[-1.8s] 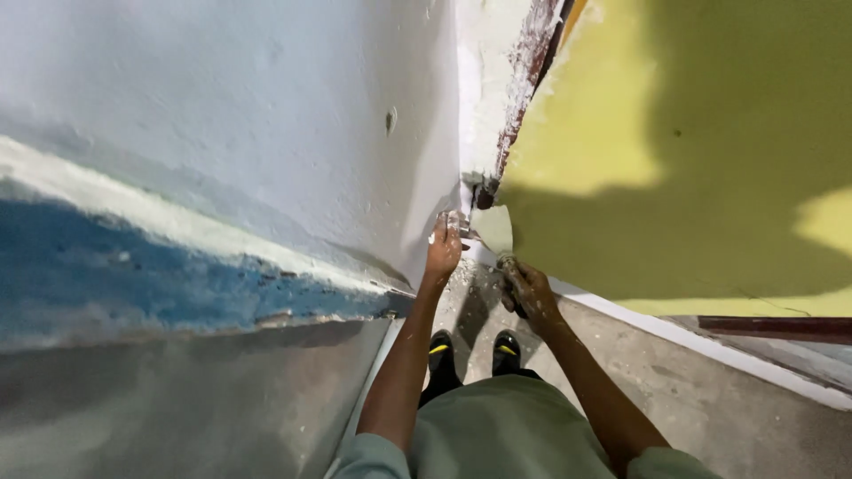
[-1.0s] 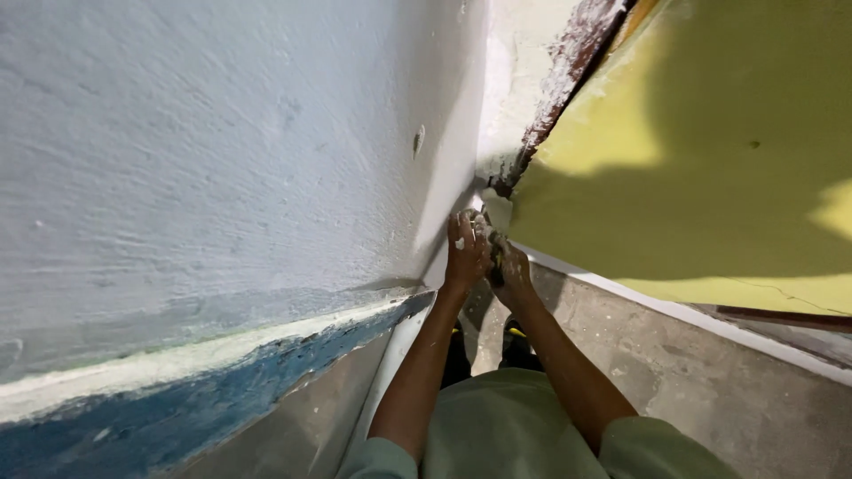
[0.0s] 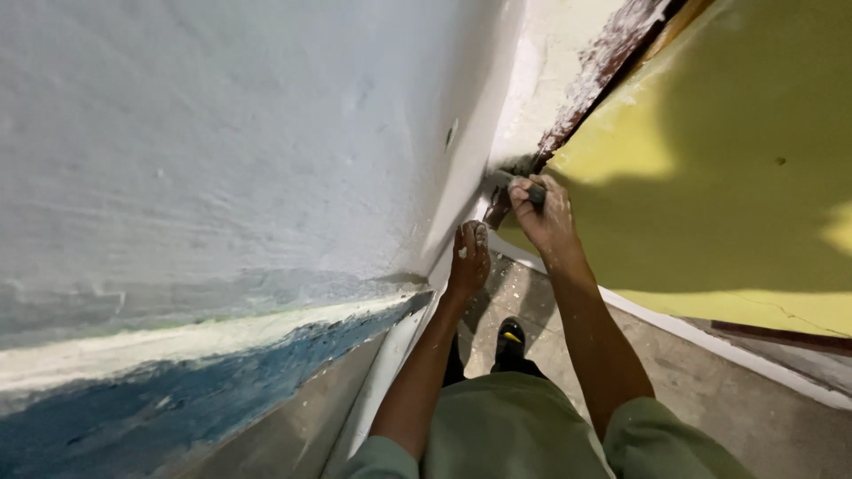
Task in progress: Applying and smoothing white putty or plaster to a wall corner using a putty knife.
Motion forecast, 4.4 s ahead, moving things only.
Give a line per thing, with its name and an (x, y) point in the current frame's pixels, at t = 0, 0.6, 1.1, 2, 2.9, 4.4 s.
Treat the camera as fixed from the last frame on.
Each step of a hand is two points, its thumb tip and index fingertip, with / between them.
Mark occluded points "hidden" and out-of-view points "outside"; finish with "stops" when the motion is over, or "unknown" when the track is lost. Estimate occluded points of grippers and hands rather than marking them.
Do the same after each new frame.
putty knife with black and yellow handle: (522, 186) (507, 230) (505, 207) (517, 219) (506, 205) (502, 211)
right hand: (536, 180)/(532, 182) (513, 241)/(506, 240) (515, 215)/(498, 217) (522, 240)/(522, 245) (510, 222)/(510, 229) (496, 214)/(487, 218)

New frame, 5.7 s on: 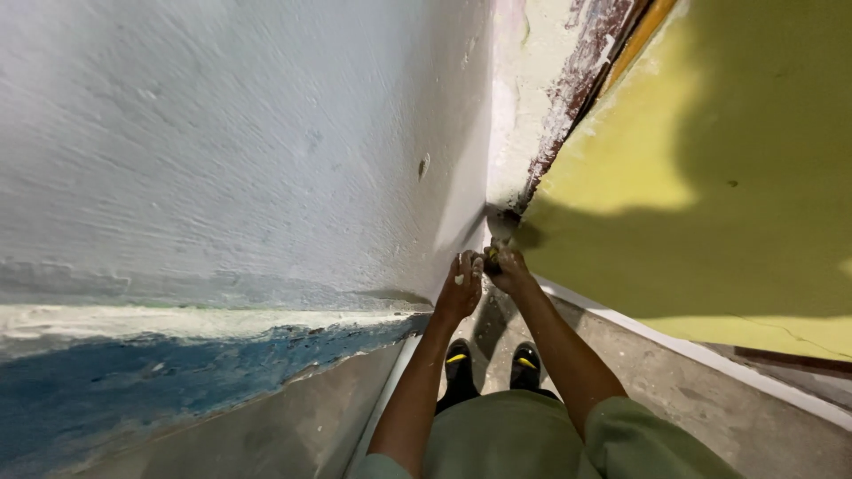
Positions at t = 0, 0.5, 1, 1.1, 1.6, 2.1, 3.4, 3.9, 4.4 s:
putty knife with black and yellow handle: (499, 237) (497, 221) (500, 239) (499, 248) (499, 224) (498, 214) (498, 220) (497, 207) (494, 243)
left hand: (480, 284)/(477, 261) (478, 284)/(474, 259) (480, 291)/(477, 273) (478, 293)/(476, 269) (473, 290)/(470, 267) (473, 293)/(472, 270) (468, 296)/(465, 276) (468, 299)/(465, 277) (469, 302)/(468, 282)
right hand: (501, 239)/(495, 241) (483, 226)/(484, 218) (494, 259)/(490, 259) (496, 263)/(492, 264) (498, 223)/(492, 220) (488, 213)/(481, 216) (491, 221)/(486, 215) (492, 213)/(485, 214) (494, 249)/(487, 253)

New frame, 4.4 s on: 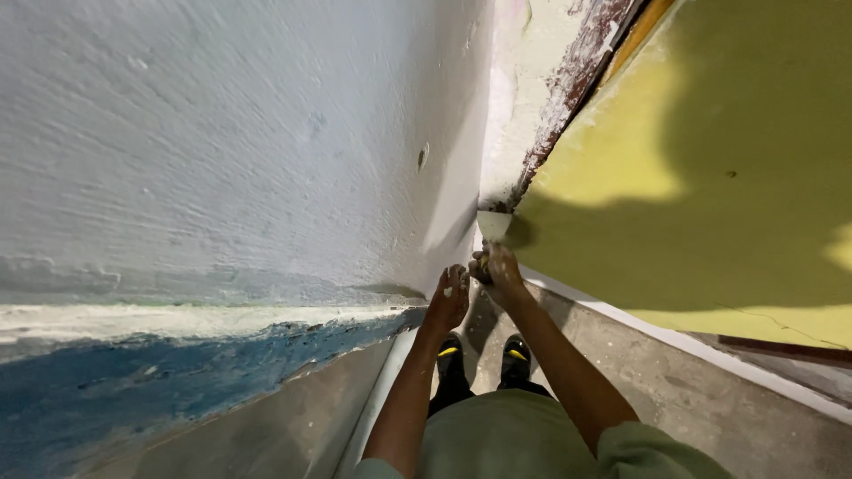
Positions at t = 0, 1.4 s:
putty knife with black and yellow handle: (491, 236) (507, 221)

